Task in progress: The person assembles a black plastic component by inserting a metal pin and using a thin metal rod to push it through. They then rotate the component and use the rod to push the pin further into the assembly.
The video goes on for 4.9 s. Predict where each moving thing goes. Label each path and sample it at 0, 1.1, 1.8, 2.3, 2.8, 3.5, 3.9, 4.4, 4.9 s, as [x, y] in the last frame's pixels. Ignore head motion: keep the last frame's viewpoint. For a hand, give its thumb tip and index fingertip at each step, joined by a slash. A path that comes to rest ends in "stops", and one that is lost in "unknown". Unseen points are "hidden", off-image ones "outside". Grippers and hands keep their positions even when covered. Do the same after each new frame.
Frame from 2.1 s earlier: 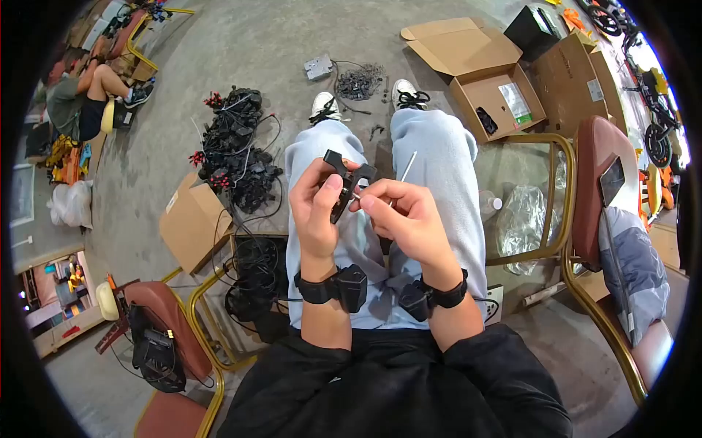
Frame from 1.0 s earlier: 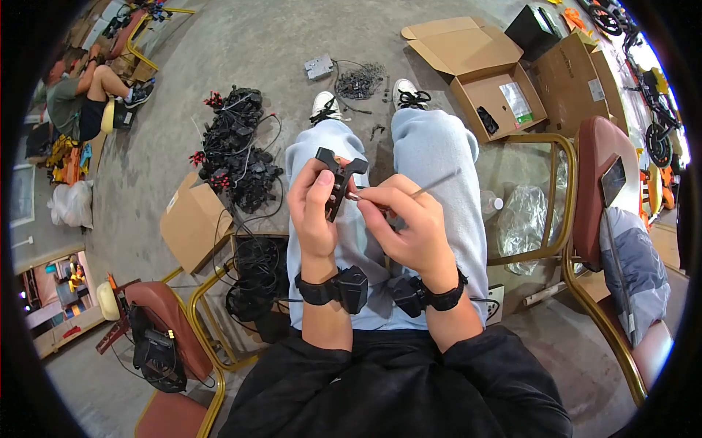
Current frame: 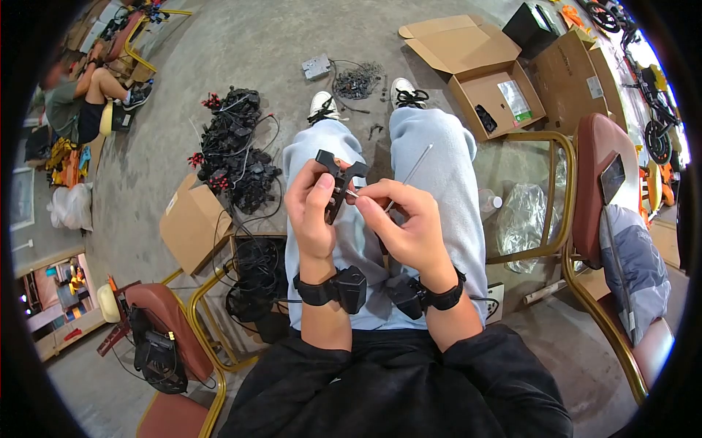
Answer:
left hand: [321, 177]/[341, 168] [324, 186]/[343, 171] [329, 174]/[336, 141] [324, 175]/[334, 143] [333, 178]/[339, 146] [329, 173]/[338, 144] [331, 178]/[338, 147] [332, 176]/[339, 148] [327, 171]/[335, 143]
right hand: [360, 206]/[358, 197] [361, 206]/[352, 211] [363, 199]/[356, 200] [364, 207]/[364, 195] [368, 198]/[358, 205] [361, 203]/[362, 199] [361, 201]/[356, 210] [363, 199]/[358, 206] [363, 198]/[363, 192]

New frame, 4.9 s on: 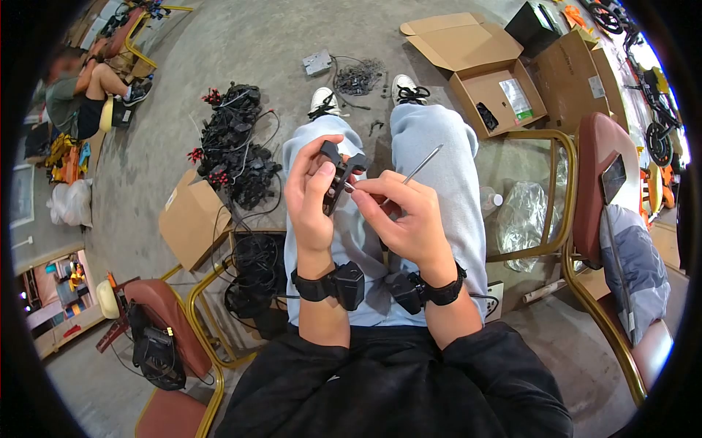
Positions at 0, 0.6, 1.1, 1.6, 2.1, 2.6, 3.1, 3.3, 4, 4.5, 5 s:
black plastic Y-shaped component: [340, 176] [347, 178] [337, 177] [340, 180] [329, 179] [324, 181] [333, 189] [336, 187] [337, 181] [330, 184] [325, 186]
thin metal rod tool (screwdriver): [393, 195] [394, 192] [388, 191] [381, 194] [369, 194] [371, 194] [383, 201] [388, 200] [391, 202] [380, 192] [384, 200]
small metal pin: [350, 187] [357, 188] [348, 188] [339, 199] [330, 197] [330, 197] [344, 200] [349, 195] [346, 191] [340, 193] [338, 199]
left hand: [327, 165]/[335, 138] [335, 170]/[340, 142] [322, 172]/[321, 140] [327, 173]/[337, 147] [319, 176]/[320, 143] [307, 171]/[319, 134] [314, 188]/[333, 135] [315, 172]/[335, 137] [321, 167]/[333, 137] [315, 172]/[323, 139] [302, 178]/[308, 136]
right hand: [363, 193]/[363, 187] [364, 196]/[355, 201] [358, 197]/[356, 190] [350, 203]/[347, 207] [340, 203]/[337, 202] [338, 207]/[333, 205] [354, 208]/[342, 207] [361, 201]/[351, 202] [360, 201]/[360, 189] [349, 204]/[342, 205] [345, 212]/[344, 201]

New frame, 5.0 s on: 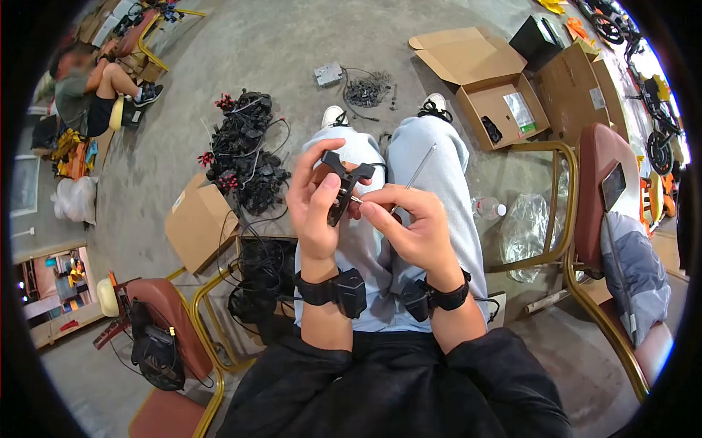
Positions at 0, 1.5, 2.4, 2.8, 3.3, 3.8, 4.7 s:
left hand: [326, 177]/[331, 139] [339, 179]/[343, 146] [342, 178]/[345, 144] [331, 171]/[334, 142] [342, 180]/[345, 148] stops
right hand: [363, 211]/[362, 201] [371, 205]/[366, 212] stops

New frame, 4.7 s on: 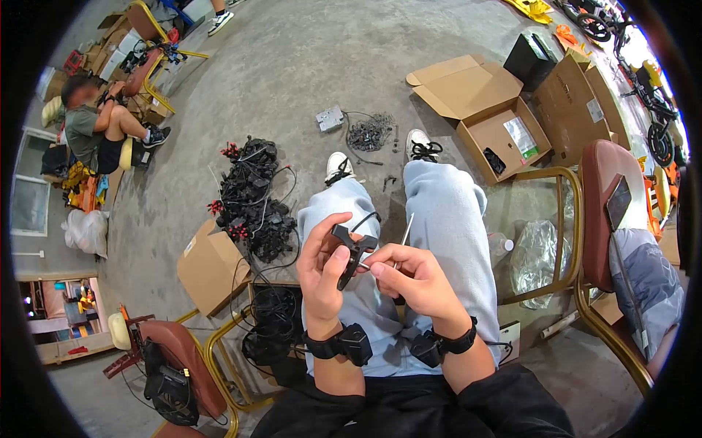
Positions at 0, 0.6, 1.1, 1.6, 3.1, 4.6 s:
right hand: [374, 271]/[366, 269] [374, 265]/[366, 262] [372, 262]/[367, 254] [376, 262]/[368, 264] [376, 264]/[369, 269] [380, 264]/[369, 274]

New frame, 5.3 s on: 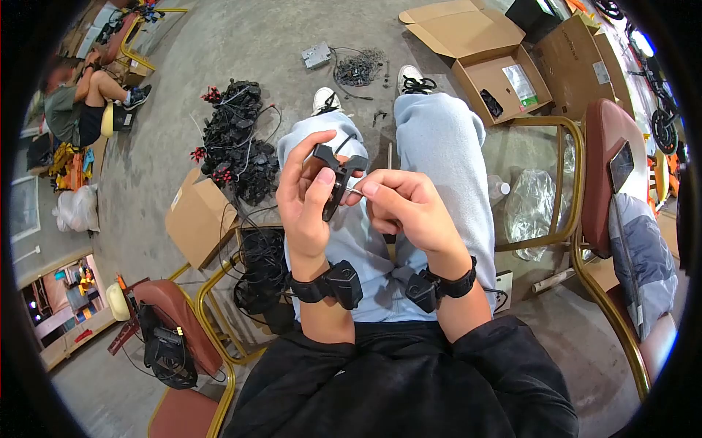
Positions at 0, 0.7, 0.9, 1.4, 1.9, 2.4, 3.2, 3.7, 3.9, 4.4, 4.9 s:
right hand: [369, 183]/[356, 197] [362, 185]/[351, 191] [363, 187]/[352, 197] [364, 187]/[359, 184] [368, 183]/[355, 195] [369, 183]/[355, 202] [362, 191]/[359, 180] [367, 188]/[354, 202] [361, 190]/[352, 198] [362, 191]/[351, 194] [368, 188]/[360, 189]

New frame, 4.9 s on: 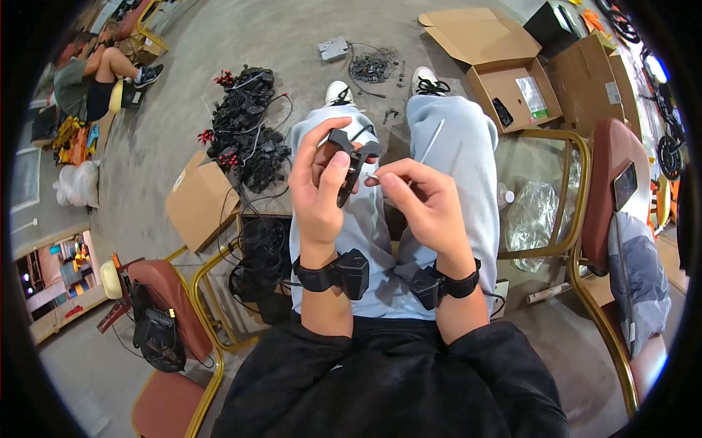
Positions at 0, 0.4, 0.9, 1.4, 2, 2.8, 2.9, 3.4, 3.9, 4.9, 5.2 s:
small metal pin: [372, 177] [371, 184] [367, 177] [371, 179] [362, 172] [364, 166] [362, 167] [368, 175] [367, 169] [365, 172] [371, 175]
left hand: [336, 156]/[340, 121] [348, 164]/[349, 128] [338, 158]/[342, 122] [346, 160]/[348, 121] [335, 148]/[344, 119] [337, 147]/[344, 116] [336, 145]/[343, 116] [345, 151]/[351, 118] [341, 147]/[348, 117] [336, 145]/[348, 115] [343, 149]/[354, 118]
right hand: [384, 179]/[376, 180] [381, 183]/[371, 190] [377, 181]/[372, 180] [384, 175]/[371, 188] [373, 179]/[372, 171] [375, 180]/[373, 168] [373, 180]/[373, 166] [378, 174]/[368, 183] [380, 172]/[373, 175] [378, 172]/[366, 177] [384, 171]/[369, 186]

